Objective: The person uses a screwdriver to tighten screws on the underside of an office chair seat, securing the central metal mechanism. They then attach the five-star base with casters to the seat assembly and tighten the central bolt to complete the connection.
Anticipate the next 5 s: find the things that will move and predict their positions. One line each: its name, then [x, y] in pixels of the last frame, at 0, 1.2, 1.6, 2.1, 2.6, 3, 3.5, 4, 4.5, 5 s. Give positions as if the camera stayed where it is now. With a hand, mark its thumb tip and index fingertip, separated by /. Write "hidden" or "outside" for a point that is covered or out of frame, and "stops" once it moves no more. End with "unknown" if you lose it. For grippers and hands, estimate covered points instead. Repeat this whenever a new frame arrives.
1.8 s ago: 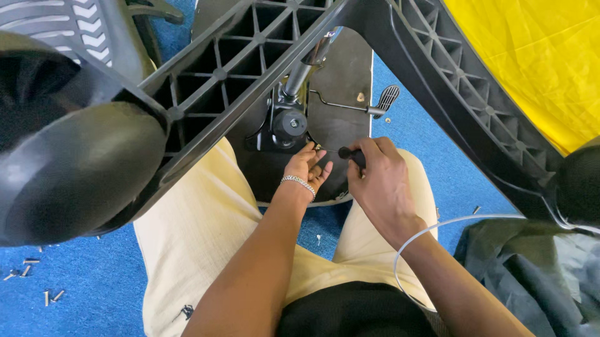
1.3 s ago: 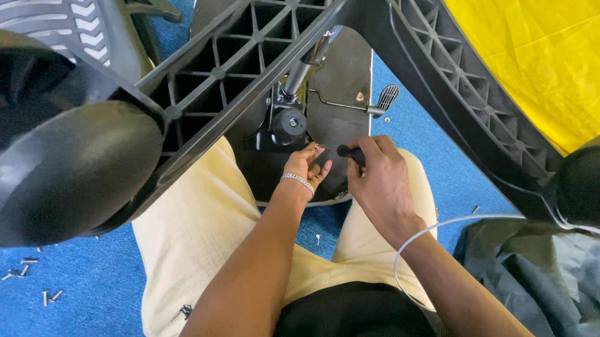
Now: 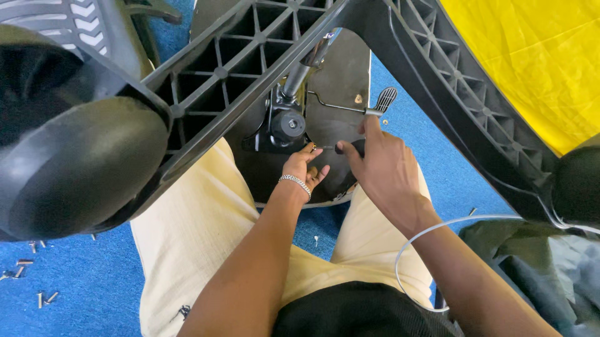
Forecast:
right hand: [343, 150]/[361, 131] [343, 136]/[365, 126] [353, 155]/[356, 134] [353, 154]/[360, 136] [344, 145]/[357, 135] [349, 156]/[349, 133] [338, 142]/[355, 123] [333, 144]/[357, 137] [358, 140]/[356, 124] [354, 140]/[367, 133]

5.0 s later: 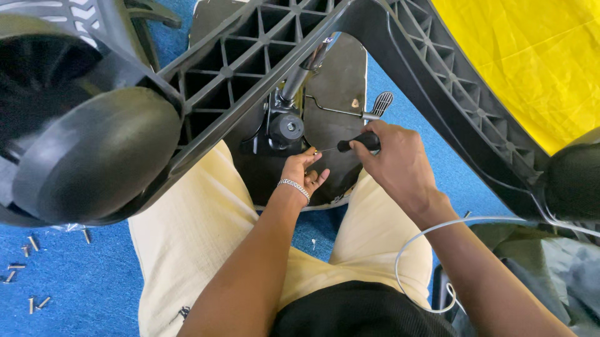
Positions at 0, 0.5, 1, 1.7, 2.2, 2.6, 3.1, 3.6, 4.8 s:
black-handled screwdriver: [352, 144] [352, 144] [352, 148] [345, 157] [344, 179] [346, 179] stops
left hand: [310, 155]/[315, 149] [310, 154]/[316, 148] [308, 154]/[313, 148] [323, 162]/[331, 164] [316, 160]/[321, 159] [314, 158]/[318, 158] [300, 155]/[296, 160] [300, 152]/[292, 139] [309, 146]/[305, 143]
right hand: [354, 145]/[367, 138] [359, 148]/[362, 128] [355, 150]/[365, 129] [349, 154]/[369, 154] [347, 185]/[365, 184] [347, 186]/[365, 184] [351, 186]/[369, 183] [355, 188]/[369, 192] [355, 186]/[369, 189]

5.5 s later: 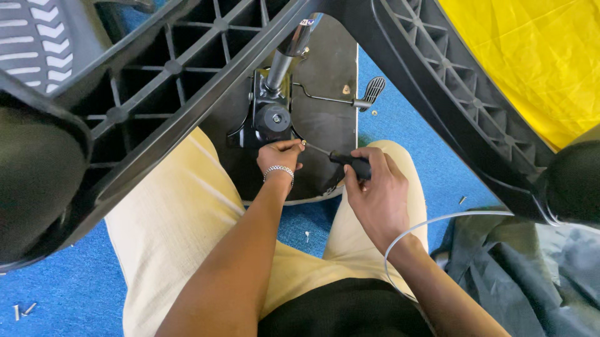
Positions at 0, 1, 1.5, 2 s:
black-handled screwdriver: [342, 158] [340, 152] [342, 151] [340, 142]
right hand: [348, 167]/[357, 154] [346, 160]/[354, 146] [347, 159]/[355, 145] [354, 151]/[358, 122]

